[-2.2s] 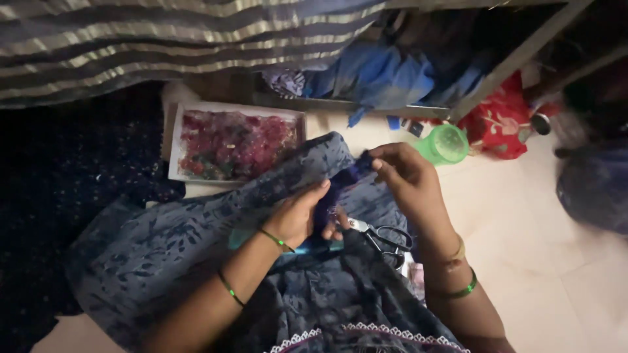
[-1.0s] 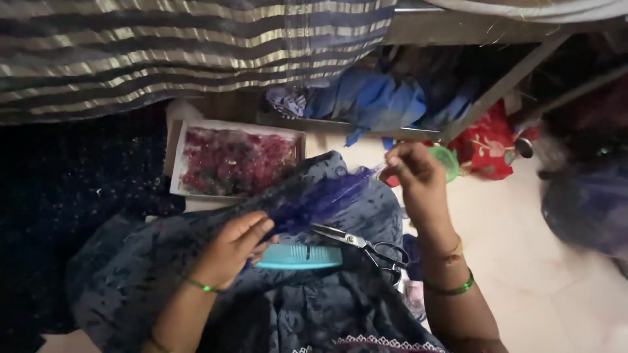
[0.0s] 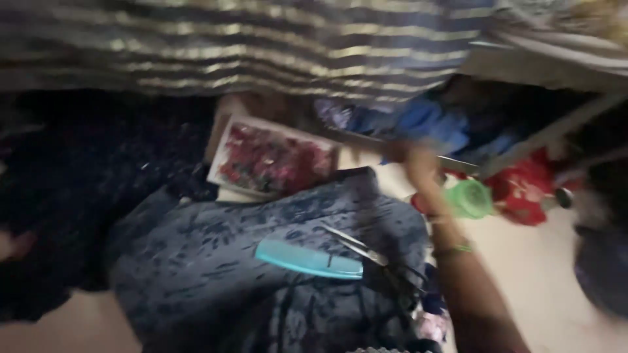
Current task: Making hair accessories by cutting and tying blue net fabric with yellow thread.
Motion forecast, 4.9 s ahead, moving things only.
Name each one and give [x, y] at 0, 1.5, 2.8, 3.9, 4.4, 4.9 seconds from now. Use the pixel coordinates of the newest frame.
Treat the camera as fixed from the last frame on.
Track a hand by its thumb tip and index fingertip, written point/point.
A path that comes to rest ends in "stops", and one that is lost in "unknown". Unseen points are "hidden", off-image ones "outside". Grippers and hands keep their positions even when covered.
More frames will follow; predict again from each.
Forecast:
dark blue net fabric strip: hidden [315, 194] [305, 196] [313, 196] [306, 205] [309, 204]
right hand: [385, 166]/[385, 150] [311, 217]/[309, 201] [308, 219]/[308, 204] [327, 192]/[328, 183] [320, 218]/[319, 208] [325, 215]/[322, 198]

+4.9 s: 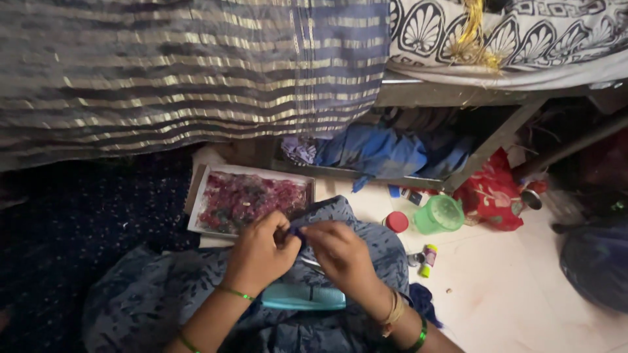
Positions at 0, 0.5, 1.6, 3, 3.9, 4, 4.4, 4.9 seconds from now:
dark blue net fabric strip: [297, 235] [306, 237] [291, 225] [307, 215] [321, 236] [310, 231] [324, 242] [307, 240]
left hand: [295, 234]/[283, 233] [297, 233]/[294, 222] [295, 228]/[293, 225] [297, 221]/[288, 217] [283, 255]/[277, 242] [268, 243]/[271, 229] [283, 269]/[276, 258] [224, 238]/[217, 233]
right hand: [313, 244]/[309, 228] [316, 243]/[318, 235] [307, 244]/[308, 222] [332, 217]/[327, 219] [363, 215]/[360, 215] [354, 222]/[350, 218] [378, 212]/[373, 210] [403, 230]/[397, 226]

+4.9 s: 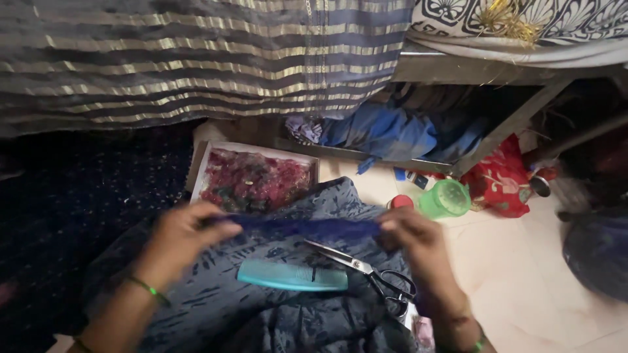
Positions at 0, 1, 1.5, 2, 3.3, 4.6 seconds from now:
dark blue net fabric strip: [309, 228] [439, 203] [365, 205] [346, 216] [500, 188] [342, 233]
left hand: [223, 224]/[216, 220] [299, 239]/[296, 188] [256, 224]/[255, 185] [332, 222]/[333, 207] [264, 231]/[261, 194] [251, 252]/[257, 256]
right hand: [408, 221]/[403, 217] [389, 224]/[381, 209] [418, 190]/[412, 176] [387, 222]/[383, 204] [428, 200]/[418, 186] [461, 187]/[462, 182]

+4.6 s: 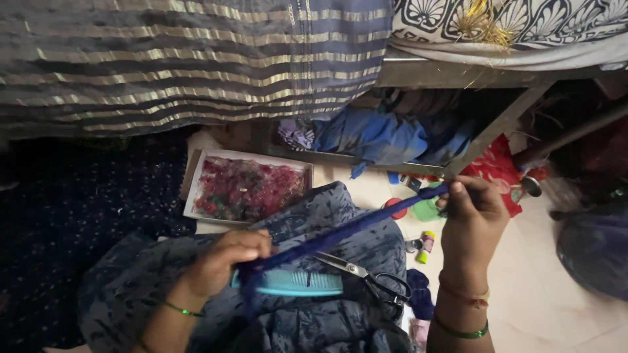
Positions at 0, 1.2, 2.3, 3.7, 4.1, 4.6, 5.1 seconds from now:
dark blue net fabric strip: [339, 233] [357, 207] [325, 230] [321, 221] [318, 225] [318, 224] [311, 224]
left hand: [250, 255]/[256, 259] [357, 219]/[353, 190] [326, 209]/[327, 199] [308, 207]/[304, 202] [311, 211]/[306, 208] [318, 215]/[309, 205] [311, 212]/[305, 204]
right hand: [453, 184]/[454, 179] [380, 190]/[378, 182] [336, 213]/[336, 206] [344, 201]/[343, 188] [330, 212]/[334, 206] [333, 212]/[331, 202] [322, 223]/[321, 211]

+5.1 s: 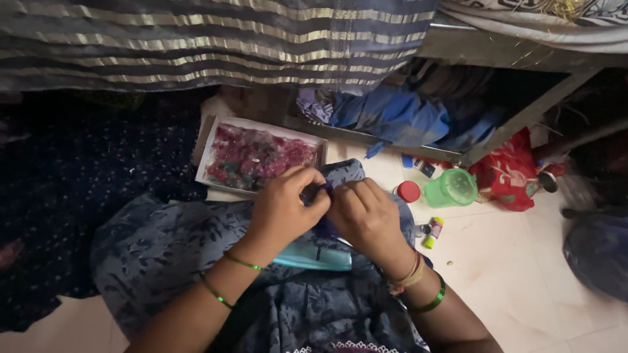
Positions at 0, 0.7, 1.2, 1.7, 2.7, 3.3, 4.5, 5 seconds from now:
dark blue net fabric strip: [325, 204] [323, 202] [325, 204] [339, 209] [335, 181] [562, 169] [509, 188] [372, 189]
left hand: [325, 191]/[320, 183] [321, 194]/[313, 185] [321, 187]/[319, 179] [324, 198]/[331, 195] [287, 179]/[286, 174] [219, 190]/[190, 154] [238, 202]/[240, 166] [346, 168]/[353, 195]
right hand: [335, 203]/[337, 191] [331, 205]/[333, 194] [336, 195]/[339, 177] [372, 201]/[367, 183] [421, 183]/[415, 196] [524, 181]/[510, 189] [568, 156]/[560, 144] [435, 180]/[424, 181]

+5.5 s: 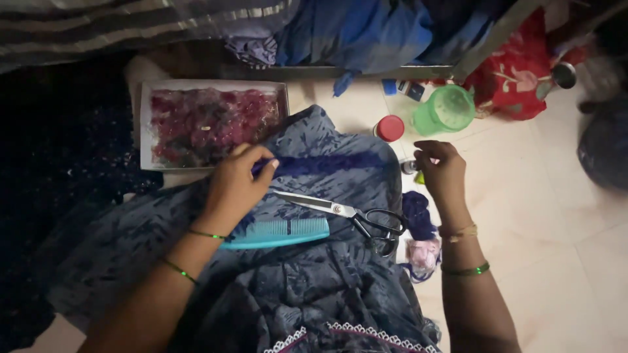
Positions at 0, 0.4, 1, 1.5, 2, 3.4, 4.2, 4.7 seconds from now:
dark blue net fabric strip: [314, 165] [299, 164] [282, 158] [328, 149] [316, 153] [313, 167] [285, 186] [298, 140]
left hand: [277, 164]/[271, 158] [277, 159]/[270, 153] [253, 161]/[234, 141] [320, 157]/[316, 145] [305, 154]/[301, 150] [256, 170]/[249, 169] [245, 182]/[241, 181] [270, 130]/[266, 137]
right hand: [415, 153]/[416, 143] [345, 162]/[344, 151] [381, 140]/[380, 133] [337, 153]/[342, 145] [330, 154]/[333, 150] [390, 154]/[397, 112] [327, 167]/[322, 159] [333, 96]/[337, 94]

